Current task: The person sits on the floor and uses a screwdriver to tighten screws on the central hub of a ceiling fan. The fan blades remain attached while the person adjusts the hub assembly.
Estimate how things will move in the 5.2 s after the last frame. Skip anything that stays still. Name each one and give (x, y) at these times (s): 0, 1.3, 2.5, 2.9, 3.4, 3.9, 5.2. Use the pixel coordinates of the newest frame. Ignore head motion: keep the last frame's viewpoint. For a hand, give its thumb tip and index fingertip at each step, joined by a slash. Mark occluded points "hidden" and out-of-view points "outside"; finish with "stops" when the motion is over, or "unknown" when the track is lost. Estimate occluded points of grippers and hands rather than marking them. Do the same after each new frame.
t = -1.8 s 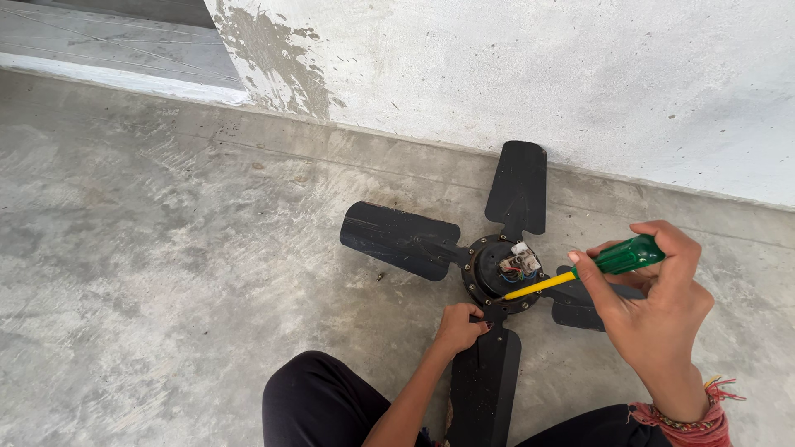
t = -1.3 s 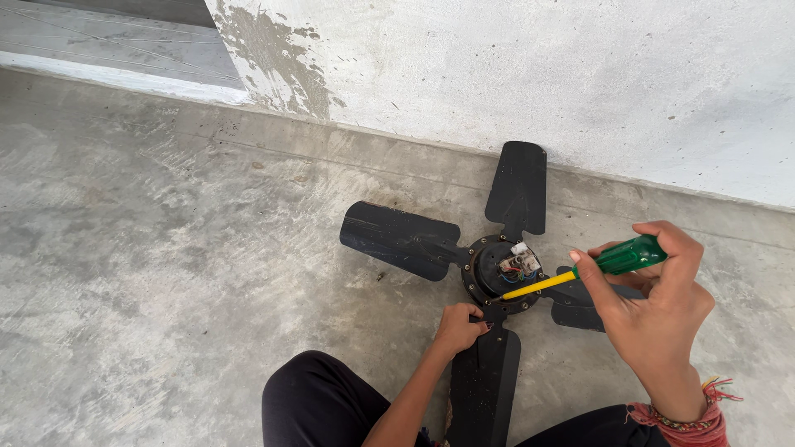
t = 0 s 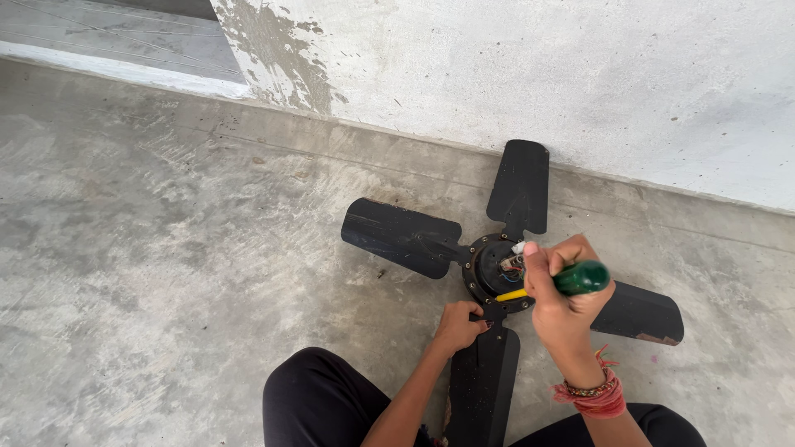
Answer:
screwdriver with green handle and yellow shaft: (556, 286) (567, 285) (571, 282) (550, 279) (549, 277) (534, 281) (557, 287)
right hand: (529, 249)/(552, 278) (613, 224)/(620, 257) (615, 221)/(626, 255) (578, 221)/(593, 248) (576, 219)/(590, 243) (547, 229)/(566, 253) (588, 270)/(616, 292)

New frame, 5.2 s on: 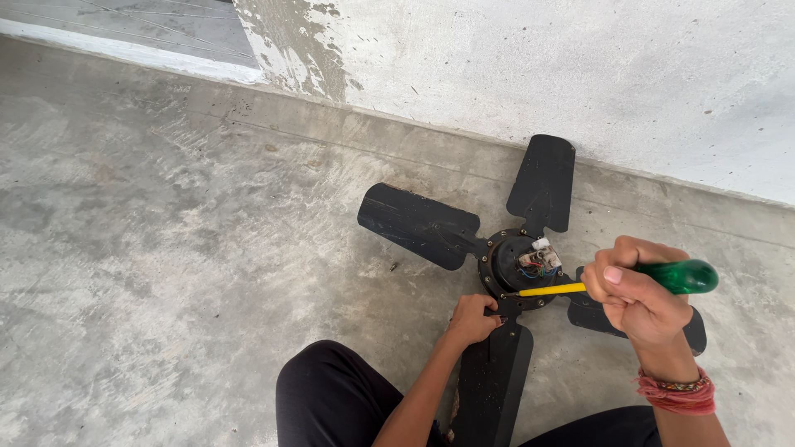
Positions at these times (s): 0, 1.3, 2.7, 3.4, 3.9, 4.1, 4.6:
right hand: (616, 270)/(645, 294) (617, 239)/(637, 272) (663, 276)/(646, 302) (662, 269)/(652, 297) (650, 273)/(650, 301) stops

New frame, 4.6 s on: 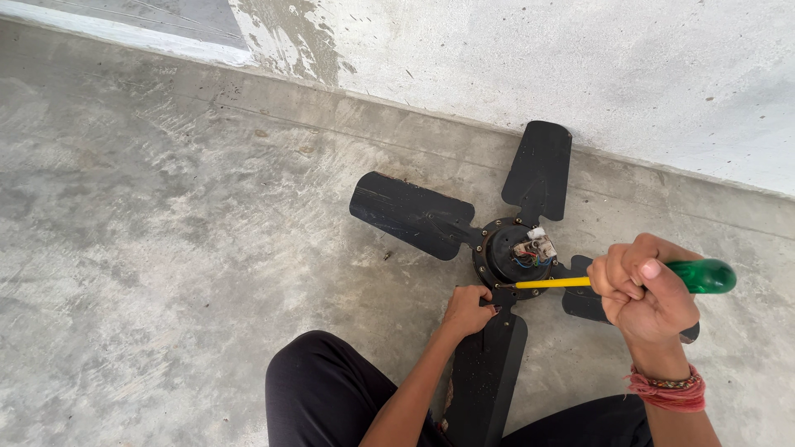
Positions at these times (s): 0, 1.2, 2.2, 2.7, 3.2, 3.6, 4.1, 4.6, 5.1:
screwdriver with green handle and yellow shaft: (584, 282) (565, 280) (579, 248) (581, 253) (570, 249) (576, 250) (568, 250) (578, 246) (584, 240)
right hand: (648, 259)/(647, 292) (594, 278)/(621, 289) (588, 218)/(670, 181) (600, 232)/(659, 201) (584, 223)/(631, 187) (591, 219)/(635, 194) (580, 223)/(611, 184) (588, 219)/(615, 179) (595, 213)/(623, 171)

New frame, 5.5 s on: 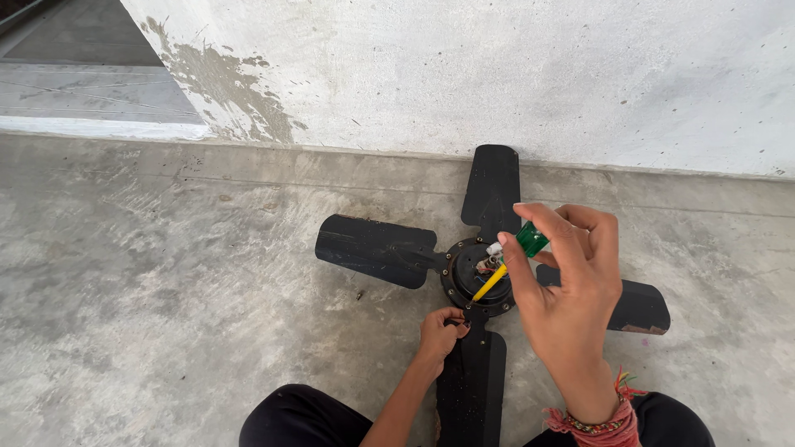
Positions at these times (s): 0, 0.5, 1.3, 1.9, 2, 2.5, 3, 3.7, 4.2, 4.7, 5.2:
right hand: (504, 235)/(520, 208) (522, 241)/(517, 195) (502, 235)/(514, 202) (508, 239)/(521, 196) (508, 237)/(519, 197) (501, 230)/(515, 205) (527, 238)/(554, 201) (522, 252)/(551, 208) (515, 250)/(549, 206) (511, 245)/(531, 210) (522, 249)/(529, 209)

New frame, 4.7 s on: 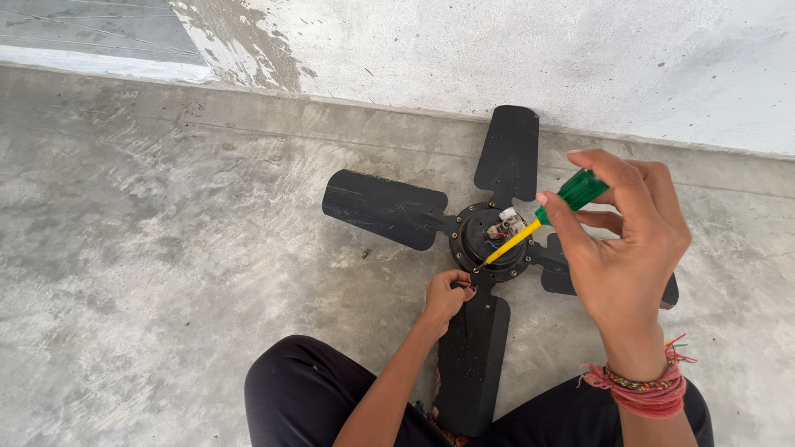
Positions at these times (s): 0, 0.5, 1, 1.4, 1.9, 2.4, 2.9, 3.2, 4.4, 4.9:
right hand: (544, 193)/(573, 155) (557, 197)/(572, 153) (549, 185)/(578, 134) (549, 184)/(567, 141) (548, 182)/(575, 145) (551, 181)/(585, 140) (559, 194)/(600, 141) (535, 192)/(562, 161) (554, 185)/(569, 153) (564, 184)/(583, 144)

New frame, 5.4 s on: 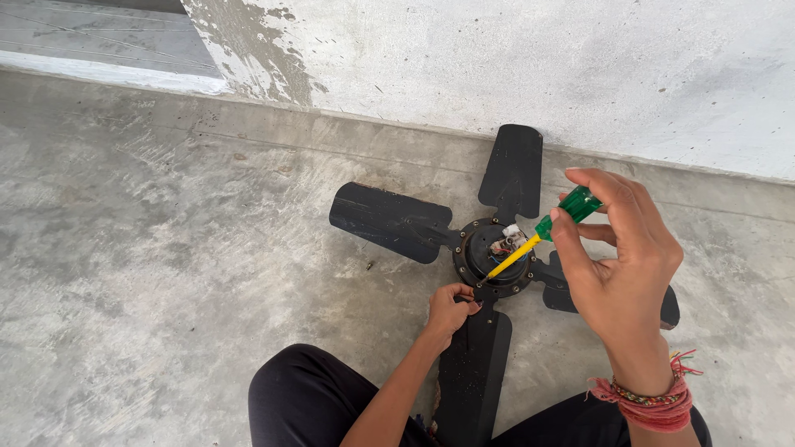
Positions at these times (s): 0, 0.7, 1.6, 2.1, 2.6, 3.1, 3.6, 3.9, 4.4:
right hand: (560, 207)/(568, 171) (561, 208)/(559, 172) (554, 218)/(567, 177) (560, 207)/(583, 180) (562, 209)/(580, 170) (569, 212)/(584, 186) (579, 206)/(597, 164) (570, 205)/(587, 169) (566, 214)/(588, 171)

